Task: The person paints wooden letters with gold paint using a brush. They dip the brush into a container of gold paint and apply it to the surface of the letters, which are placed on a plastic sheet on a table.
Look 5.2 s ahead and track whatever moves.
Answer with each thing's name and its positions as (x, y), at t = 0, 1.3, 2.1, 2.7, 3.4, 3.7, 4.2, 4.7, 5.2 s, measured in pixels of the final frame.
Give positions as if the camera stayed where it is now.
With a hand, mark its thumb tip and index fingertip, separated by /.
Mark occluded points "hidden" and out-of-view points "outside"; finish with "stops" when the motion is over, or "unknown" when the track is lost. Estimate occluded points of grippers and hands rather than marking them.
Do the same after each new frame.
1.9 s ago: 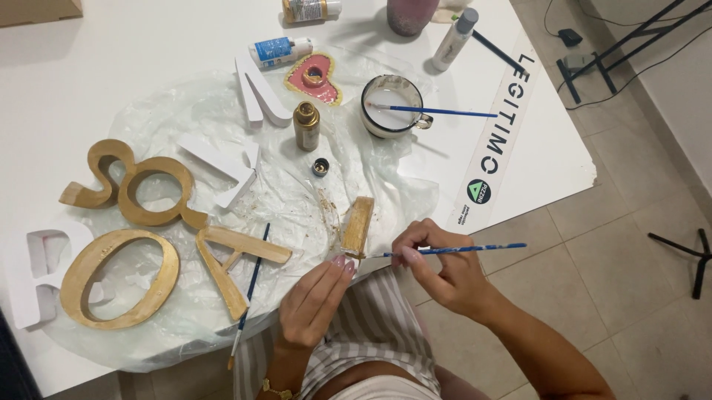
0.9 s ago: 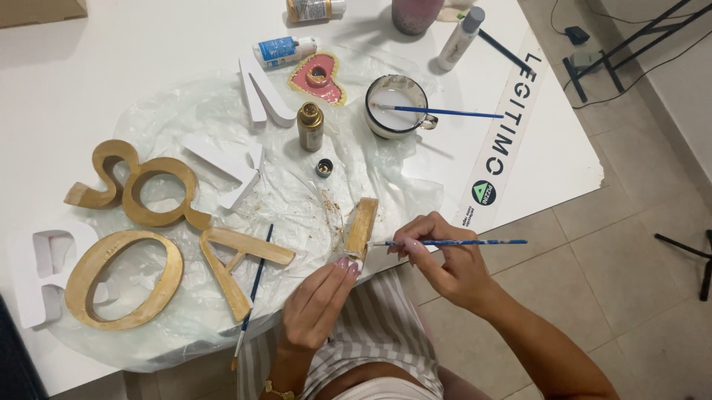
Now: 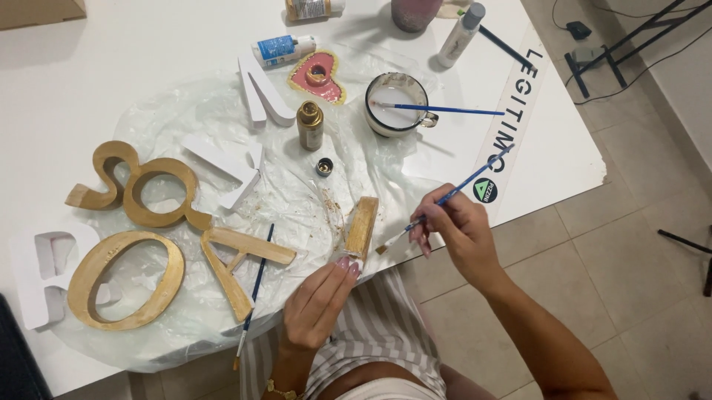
blue paintbrush with paint-flecked handle: (443, 200) (497, 282) (431, 312) (437, 260) (475, 256) (435, 309) (443, 269) (449, 238) (450, 238)
left hand: (355, 272)/(354, 270) (353, 273)/(351, 269) (372, 268)/(352, 278) (368, 252)/(391, 233) (319, 216)/(370, 201) (319, 217)/(368, 200) (327, 217)/(375, 204) stops
right hand: (427, 208)/(417, 219) (459, 272)/(442, 266) (407, 286)/(402, 286) (395, 244)/(414, 241) (456, 246)/(434, 222) (416, 286)/(400, 276) (419, 253)/(404, 246) (432, 229)/(417, 229) (433, 230)/(430, 236)

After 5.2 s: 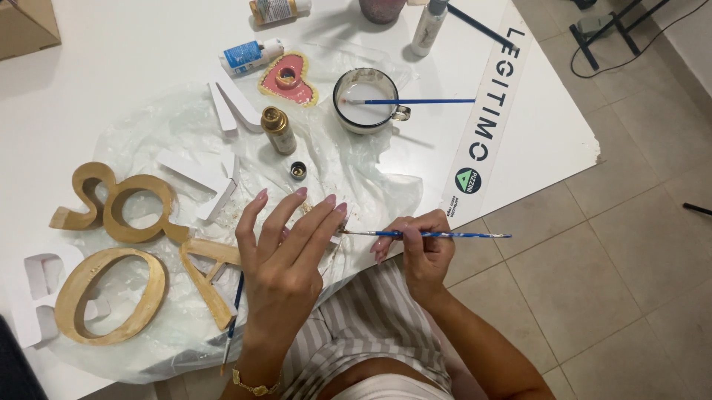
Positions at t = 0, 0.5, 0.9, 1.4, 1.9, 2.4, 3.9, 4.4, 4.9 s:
blue paintbrush with paint-flecked handle: (426, 234) (428, 304) (414, 304) (413, 312) (375, 96) (328, 88) (342, 90) (499, 236) (397, 319)
left hand: (299, 226)/(340, 209) (297, 225)/(342, 209) (296, 226)/(343, 210) (295, 227)/(343, 211) (333, 229)/(346, 220) (329, 224)/(338, 218) (319, 227)/(338, 217) (306, 224)/(334, 213) (310, 227)/(323, 230)
right hand: (407, 228)/(406, 234) (395, 288)/(391, 278) (376, 280)/(377, 271) (374, 287)/(382, 271) (346, 93)/(332, 96) (298, 88)/(294, 101) (315, 88)/(304, 104) (457, 228)/(447, 223) (369, 291)/(371, 286)

